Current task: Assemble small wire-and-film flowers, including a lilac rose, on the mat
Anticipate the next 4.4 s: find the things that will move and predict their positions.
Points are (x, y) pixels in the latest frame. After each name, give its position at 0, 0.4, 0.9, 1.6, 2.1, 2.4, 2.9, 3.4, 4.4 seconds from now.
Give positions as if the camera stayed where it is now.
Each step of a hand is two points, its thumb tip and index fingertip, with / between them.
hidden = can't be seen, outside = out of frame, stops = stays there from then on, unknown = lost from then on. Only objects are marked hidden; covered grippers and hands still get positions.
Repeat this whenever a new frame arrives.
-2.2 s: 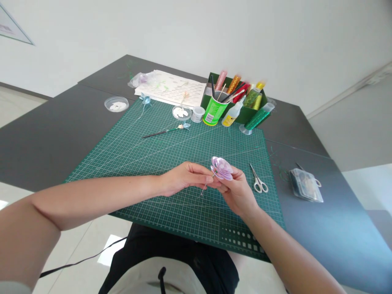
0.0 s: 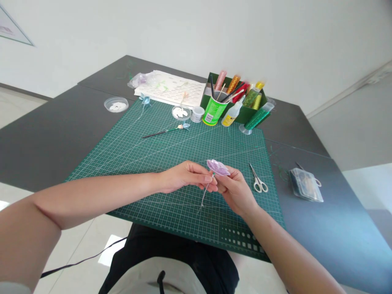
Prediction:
lilac rose on wire stem: (217, 168) (217, 168) (214, 163) (213, 158) (215, 166) (217, 182) (221, 190) (222, 184) (216, 166)
left hand: (217, 181)/(215, 188) (217, 181)/(215, 189) (215, 177)/(212, 180) (212, 171)/(207, 173) (210, 174)/(205, 177) (209, 185)/(205, 188) (207, 191)/(205, 195) (212, 187)/(210, 189) (213, 173)/(208, 175)
right hand: (212, 172)/(214, 179) (212, 171)/(214, 178) (215, 169)/(214, 173) (217, 167)/(216, 170) (217, 177)/(217, 177) (218, 175)/(217, 175) (215, 168)/(211, 169) (215, 166)/(210, 169) (216, 169)/(210, 164)

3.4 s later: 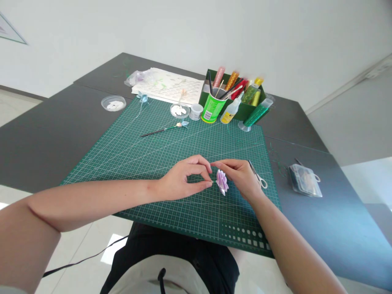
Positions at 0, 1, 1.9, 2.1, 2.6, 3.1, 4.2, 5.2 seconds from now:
lilac rose on wire stem: (222, 181) (216, 164) (218, 165) (218, 164) (219, 166) (223, 174) (216, 166) (214, 168)
left hand: (212, 185)/(210, 187) (212, 170)/(208, 173) (215, 172)/(209, 176) (214, 171)/(209, 175) (213, 170)/(211, 178) (215, 177)/(211, 190) (214, 178)/(213, 179) (214, 183)/(213, 175)
right hand: (214, 164)/(210, 167) (216, 167)/(209, 161) (211, 171)/(214, 174) (211, 169)/(213, 172) (212, 171)/(216, 173) (211, 173)/(212, 178) (213, 171)/(215, 174) (209, 174)/(211, 176)

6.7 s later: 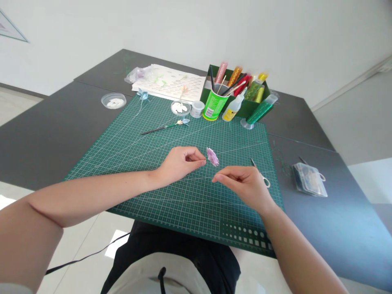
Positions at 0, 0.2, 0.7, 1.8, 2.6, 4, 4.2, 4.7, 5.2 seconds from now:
lilac rose on wire stem: (213, 157) (217, 181) (220, 193) (210, 156) (218, 193) (206, 147) (204, 144) (204, 145) (209, 150)
left hand: (207, 164)/(205, 166) (208, 178)/(208, 182) (208, 189)/(206, 192) (200, 159)/(198, 161) (205, 188)/(203, 188) (204, 155)/(203, 159) (204, 152)/(201, 157) (205, 153)/(202, 157) (206, 158)/(204, 162)
right hand: (213, 176)/(213, 184) (217, 177)/(211, 181) (220, 162)/(213, 164) (222, 174)/(213, 183) (230, 161)/(216, 155) (235, 150)/(222, 146) (249, 147)/(244, 149) (214, 161)/(205, 156) (201, 159)/(204, 167)

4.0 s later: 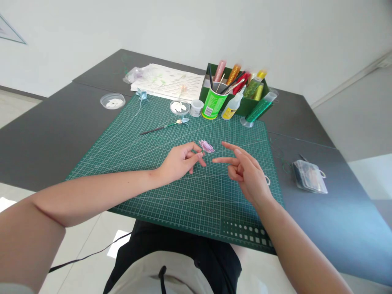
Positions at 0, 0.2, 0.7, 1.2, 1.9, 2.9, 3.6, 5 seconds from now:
lilac rose on wire stem: (206, 146) (204, 143) (204, 144) (209, 148) (221, 129) hidden hidden hidden
left hand: (204, 154)/(203, 157) (204, 151)/(200, 156) (204, 152)/(202, 156) (206, 157)/(203, 160) (210, 148)/(213, 131) unknown
right hand: (234, 148)/(222, 145) (248, 145)/(244, 147) (214, 160)/(205, 155) (201, 157)/(204, 166) (228, 129)/(232, 154) unknown

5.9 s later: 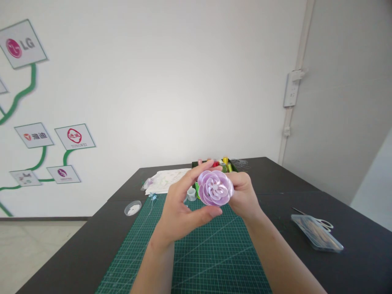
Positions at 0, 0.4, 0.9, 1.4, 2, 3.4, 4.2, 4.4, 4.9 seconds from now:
lilac rose on wire stem: (215, 188) (212, 183) (215, 181) (215, 170) (218, 169) (219, 168) (218, 171) (212, 166) (216, 183)
left hand: (224, 212)/(213, 162) (222, 200)/(207, 160) (220, 197)/(204, 156) (210, 183)/(215, 190) (212, 184)/(218, 197) (213, 183)/(218, 185) (210, 179)/(214, 180) (204, 176)/(207, 176) (205, 185)/(210, 191)
right hand: (205, 191)/(219, 200) (204, 182)/(221, 199) (207, 182)/(225, 200) (211, 177)/(217, 190) (212, 176)/(218, 187) (212, 177)/(212, 179) (211, 176)/(213, 184) (210, 173)/(206, 174) (225, 177)/(223, 177)

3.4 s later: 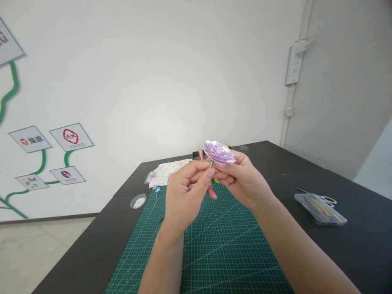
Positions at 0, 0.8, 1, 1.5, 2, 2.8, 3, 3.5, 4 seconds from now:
lilac rose on wire stem: (219, 153) (218, 156) (212, 151) (217, 169) (237, 202) (236, 244) (240, 254) (234, 248) (235, 251)
left hand: (214, 168)/(219, 171) (210, 164)/(215, 166) (203, 162)/(207, 163) (206, 173)/(211, 177) (218, 206)/(223, 212) (225, 247)/(225, 253) (228, 256)/(228, 262) (225, 250)/(225, 260) (224, 252)/(224, 259)
right hand: (212, 162)/(213, 165) (211, 161)/(214, 169) (210, 158)/(206, 160) (226, 161)/(224, 162) (221, 173)/(217, 173) (230, 230)/(225, 228) (227, 222)/(223, 222) (233, 248)/(229, 250) (226, 221)/(224, 223)

